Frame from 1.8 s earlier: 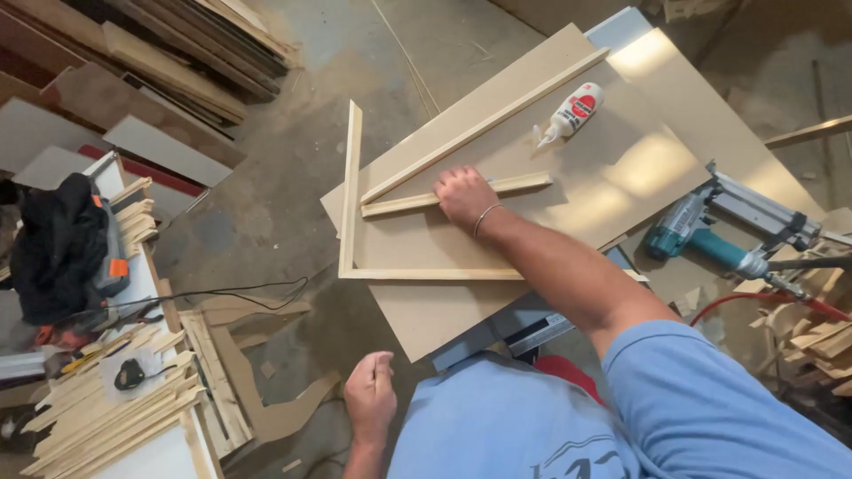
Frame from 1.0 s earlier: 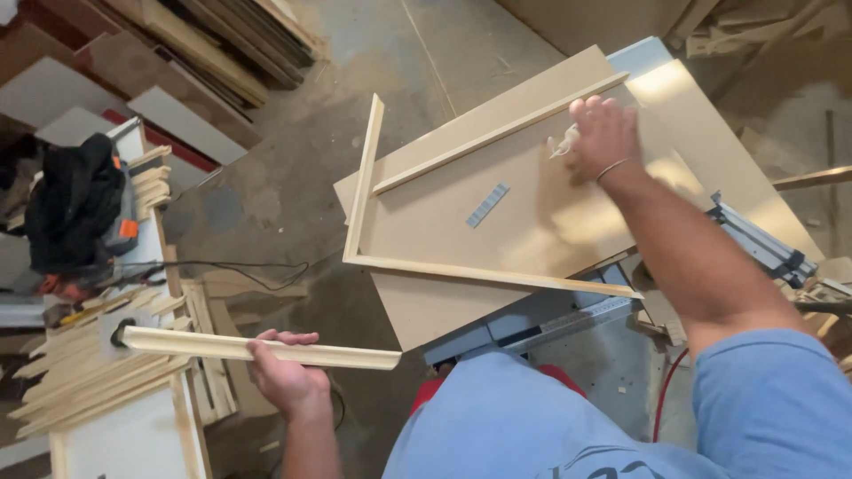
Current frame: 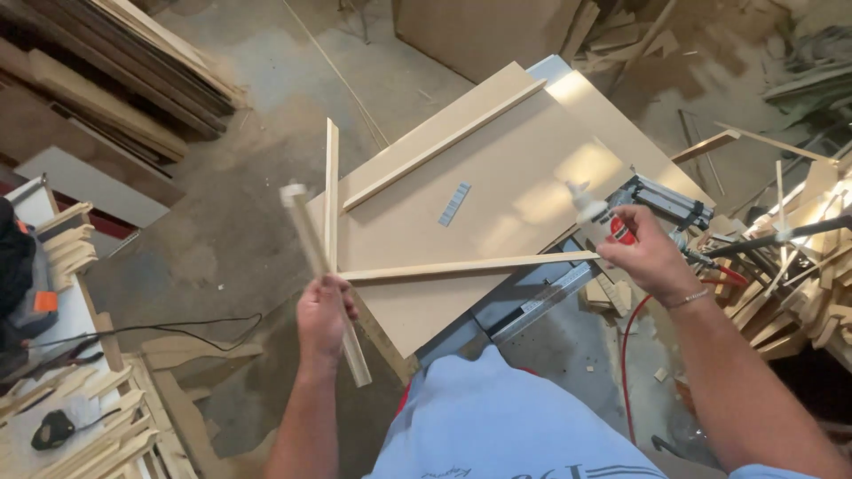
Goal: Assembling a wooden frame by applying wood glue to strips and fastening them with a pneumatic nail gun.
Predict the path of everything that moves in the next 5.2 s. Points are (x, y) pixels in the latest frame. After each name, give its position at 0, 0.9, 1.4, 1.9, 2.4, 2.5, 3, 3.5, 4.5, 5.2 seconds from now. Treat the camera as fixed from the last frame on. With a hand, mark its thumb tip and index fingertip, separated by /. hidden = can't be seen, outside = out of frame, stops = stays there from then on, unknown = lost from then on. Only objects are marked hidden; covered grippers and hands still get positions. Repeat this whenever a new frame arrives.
short wooden strip: (328, 286) (449, 341) (446, 346) (447, 346) (445, 344) (444, 343) (444, 342) (445, 345) (324, 297) (322, 297)
white glue bottle with red label: (607, 224) (586, 257) (570, 252) (570, 254) (563, 256) (568, 250) (571, 249) (580, 248) (528, 330) (504, 330)
left hand: (324, 274)/(343, 287) (453, 354)/(426, 375) (450, 354)/(423, 378) (450, 353)/(422, 377) (447, 352)/(423, 376) (448, 352)/(422, 375) (447, 352)/(420, 375) (448, 354)/(424, 378) (294, 279)/(312, 283) (295, 280)/(315, 283)
right hand: (602, 256)/(617, 219) (557, 269)/(570, 245) (539, 265)/(573, 231) (540, 263)/(573, 233) (531, 266)/(555, 238) (538, 254)/(554, 234) (545, 254)/(555, 233) (559, 253)/(568, 231) (515, 353)/(536, 303) (487, 354)/(512, 306)

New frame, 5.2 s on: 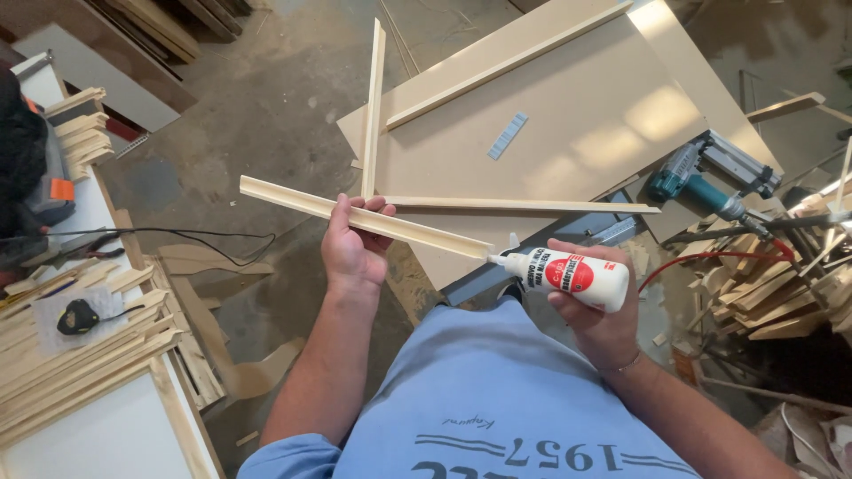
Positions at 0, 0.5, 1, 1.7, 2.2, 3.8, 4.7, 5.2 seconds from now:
short wooden strip: (365, 220) (362, 219) (363, 220) (362, 219) (362, 219) (274, 270) (353, 258) (405, 250)
white glue bottle with red label: (568, 274) (565, 271) (567, 268) (562, 275) (563, 274) (729, 96) (686, 3) (679, 26)
long wooden strip: (507, 65) (507, 65) (507, 65) (507, 65) (507, 65) (507, 65) (507, 65) (525, 72)
left hand: (338, 198)/(358, 204) (336, 197)/(356, 205) (338, 199)/(356, 206) (339, 199)/(357, 205) (340, 199)/(358, 205) (261, 261)/(287, 255) unknown
right hand: (551, 297)/(584, 250) (548, 293)/(584, 245) (552, 288)/(587, 244) (543, 297)/(577, 251) (542, 293)/(576, 249) (704, 108)/(726, 99) (652, 32)/(652, 32) (564, 69)/(553, 69)

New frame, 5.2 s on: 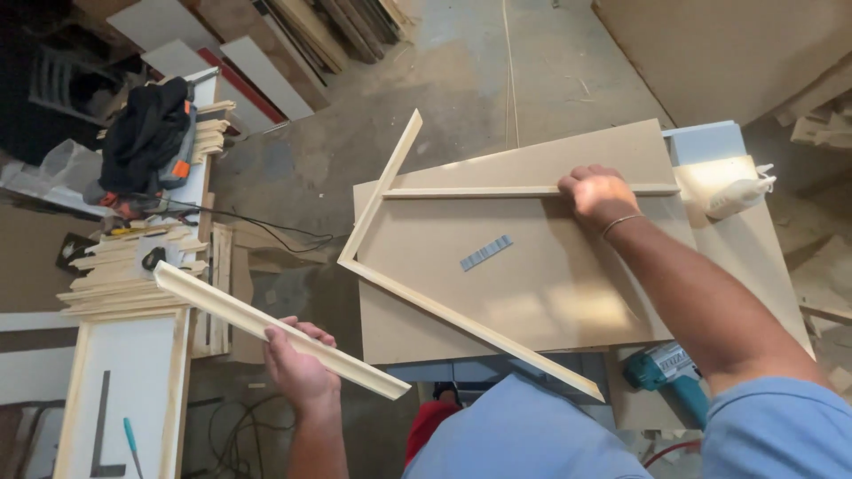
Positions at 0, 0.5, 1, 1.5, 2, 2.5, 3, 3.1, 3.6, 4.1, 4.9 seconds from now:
short wooden strip: (281, 331) (439, 241) (732, 340) (670, 357) (636, 312) (634, 273) (618, 263) (620, 261) (613, 268) (604, 279) (594, 286)
long wooden strip: (530, 192) (555, 220) (545, 222) (442, 232) (406, 239) stops
L-shaped wooden frame section: (426, 305) (426, 305) (426, 305) (426, 305) (413, 293) (399, 293) (391, 293) (392, 294) (396, 289) (392, 282) (412, 251)
left hand: (268, 332)/(294, 323) (434, 237)/(453, 246) (493, 225)/(498, 219) (406, 241)/(409, 241) (463, 321)/(468, 305) (470, 332)/(461, 327) (465, 335)/(459, 326) (483, 346)/(479, 331) (533, 361)/(529, 354) (521, 353)/(518, 350) (515, 374)/(511, 369)
right hand: (576, 200)/(567, 195) (531, 298)/(526, 266) (649, 372)/(652, 361) (635, 386)/(624, 388) (620, 332)/(626, 331) (614, 298)/(635, 296) (592, 311)/(612, 310) (591, 324)/(603, 331) (570, 345)/(573, 350) (559, 347)/(562, 351) (555, 360)/(561, 356)

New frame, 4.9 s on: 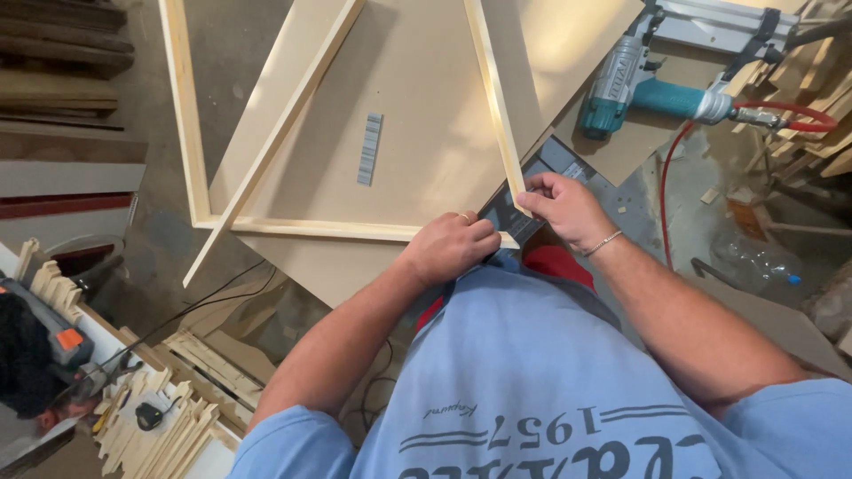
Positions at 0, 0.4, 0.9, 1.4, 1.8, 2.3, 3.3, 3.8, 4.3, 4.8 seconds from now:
short wooden strip: (493, 93) (495, 110) (489, 128) (495, 127) (490, 129) (490, 131) (479, 132) (477, 138) stops
L-shaped wooden frame section: (306, 228) (297, 234) (289, 230) (292, 236) (294, 237) (294, 237) (292, 242) (285, 243) stops
left hand: (492, 244)/(486, 243) (477, 241)/(473, 239) (474, 242)/(463, 241) (474, 238)/(463, 236) (475, 237)/(464, 235) (486, 243)/(490, 191) (471, 237)/(489, 195) (462, 229)/(457, 230) stops
right hand: (517, 197)/(520, 186) (501, 206)/(505, 198) (491, 219)/(496, 212) (493, 213)/(499, 205) (490, 214)/(497, 205) (491, 215)/(497, 206) (488, 211)/(498, 199) (481, 206)/(494, 197) stops

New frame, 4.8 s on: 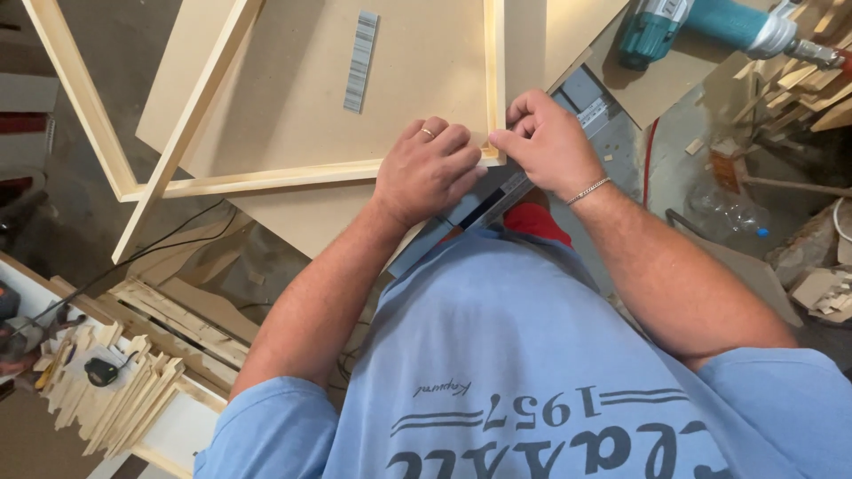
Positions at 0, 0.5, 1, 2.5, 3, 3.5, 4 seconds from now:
short wooden strip: (495, 51) (494, 56) (492, 50) (491, 56) (492, 56) (493, 57) (490, 29)
L-shaped wooden frame section: (252, 181) (260, 179) (260, 178) (260, 175) (261, 176) (266, 176) (304, 172)
left hand: (479, 160)/(466, 162) (479, 157)/(506, 117) stops
right hand: (496, 136)/(511, 125) (500, 137)/(511, 127) (523, 147)/(511, 143) (511, 141)/(516, 153) (527, 158)/(511, 163) (540, 148)/(515, 150) (501, 199)/(502, 160)

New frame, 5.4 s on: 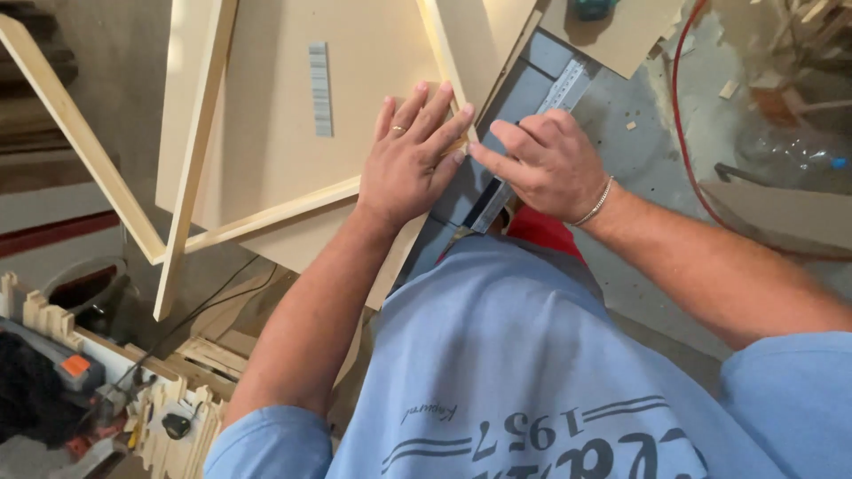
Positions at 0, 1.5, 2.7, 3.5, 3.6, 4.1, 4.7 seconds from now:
short wooden strip: (438, 43) (436, 31) (426, 8) (427, 3) (426, 6) (444, 31) (443, 36)
L-shaped wooden frame section: (264, 218) (245, 225) (241, 220) (240, 202) (237, 203) (265, 200) (283, 196)
teal and silver pneumatic nail gun: (594, 8) (594, 8) outside outside outside (653, 108) (615, 127)
right hand: (506, 146)/(475, 143) (504, 170)/(490, 144) outside outside outside (648, 139)/(634, 133) (604, 145)/(577, 141)

